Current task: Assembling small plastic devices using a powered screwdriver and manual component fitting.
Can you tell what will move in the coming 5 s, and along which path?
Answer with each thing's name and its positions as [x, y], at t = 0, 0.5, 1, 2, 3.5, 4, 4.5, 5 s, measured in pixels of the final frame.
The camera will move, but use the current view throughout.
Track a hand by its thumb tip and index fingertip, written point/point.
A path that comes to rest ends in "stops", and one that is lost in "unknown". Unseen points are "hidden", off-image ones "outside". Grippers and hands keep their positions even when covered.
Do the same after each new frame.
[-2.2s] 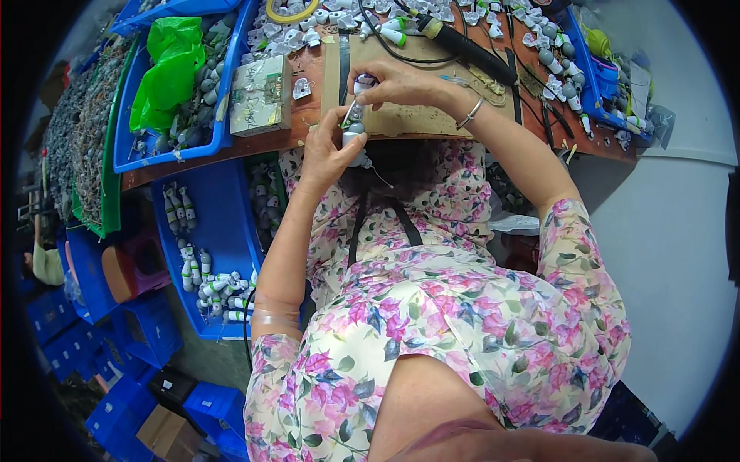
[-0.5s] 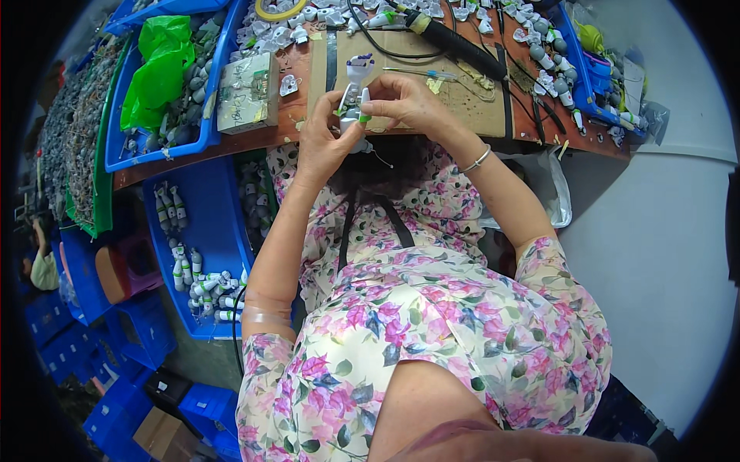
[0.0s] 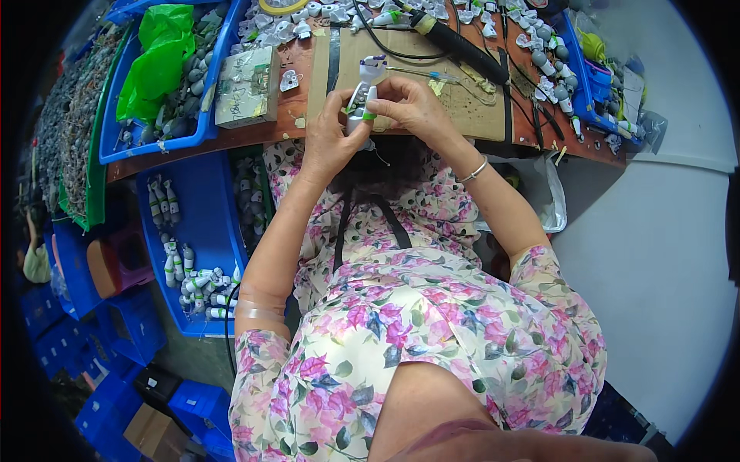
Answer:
white and grey plastic device with green ring: [357, 113] [364, 115] [364, 113] [336, 102] [358, 107] stops
black electric screwdriver: [459, 47] [459, 47] [459, 47] [451, 40] [415, 1] [386, 12] [382, 6] [382, 6]
left hand: [370, 118]/[356, 96] [372, 122]/[363, 93] [366, 127]/[363, 85] [334, 87]/[347, 95] [376, 101]/[368, 93] [378, 100]/[368, 90] [369, 94]/[369, 91] [373, 101]/[369, 91]
right hand: [369, 105]/[372, 99] [374, 100]/[370, 92] [380, 89]/[374, 84] [443, 47]/[454, 23] outside outside outside outside

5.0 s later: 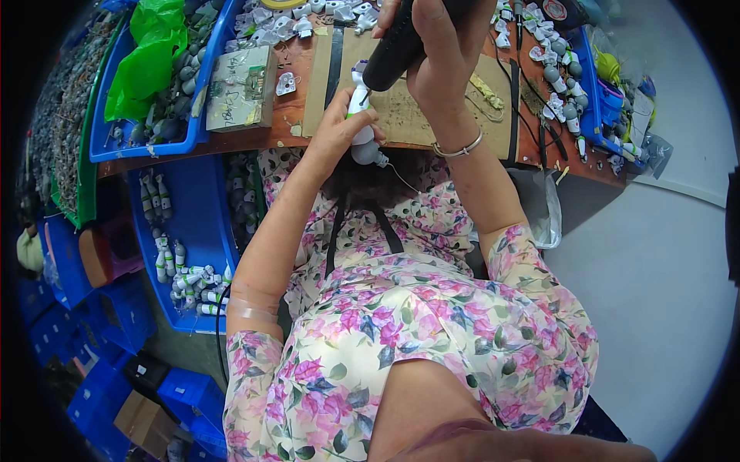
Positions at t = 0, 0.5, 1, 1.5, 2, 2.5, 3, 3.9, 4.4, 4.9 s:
white and grey plastic device with green ring: [360, 117] [359, 120] [357, 123] [357, 113] [344, 95] [325, 116] [324, 130] [258, 117] [253, 107] [242, 98]
black electric screwdriver: [401, 40] [398, 31] [406, 24] [424, 31] [481, 65] stops
left hand: [375, 111]/[371, 98] [374, 112]/[372, 102] [372, 114]/[374, 105] [368, 110]/[368, 93] [364, 109]/[340, 67] [342, 135]/[322, 105] [335, 143]/[312, 122] [266, 121]/[237, 100] [258, 107]/[236, 90] [241, 82]/[233, 85]
right hand: outside [379, 31]/outside [372, 43]/outside outside [455, 56]/[468, 31] [323, 73]/[319, 81] [310, 83]/[313, 91] [277, 68]/[281, 79] [271, 72]/[276, 83] [263, 85]/[271, 67]

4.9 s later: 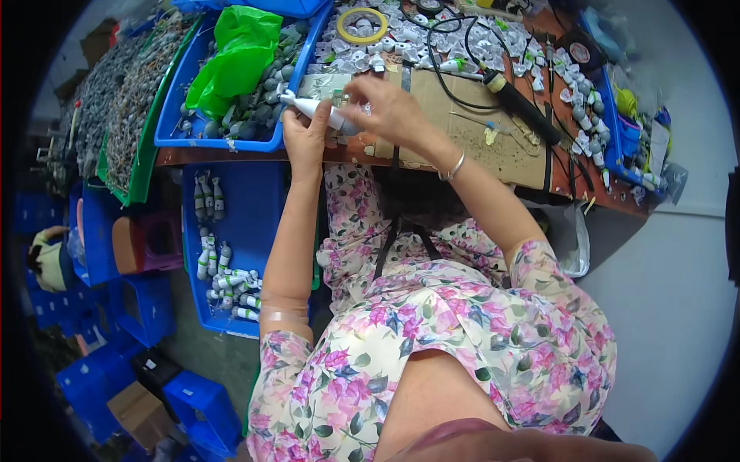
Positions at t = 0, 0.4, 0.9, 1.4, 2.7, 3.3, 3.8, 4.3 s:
white and grey plastic device with green ring: [327, 113] [356, 87] [339, 95] [339, 106] [479, 250] [481, 265] [480, 274] [477, 266]
left hand: [329, 99]/[317, 101] [319, 87]/[338, 88] [343, 96]/[339, 89] [334, 110]/[329, 95] [468, 245]/[471, 237] [472, 256]/[476, 248] [471, 268]/[474, 257] [467, 262]/[469, 253]
right hand: [349, 105]/[355, 91] [364, 101]/[368, 84] [355, 106]/[351, 89] [350, 92]/[354, 98] [478, 269]/[485, 255] [483, 282]/[488, 261] [477, 289]/[484, 268] [473, 282]/[480, 261]

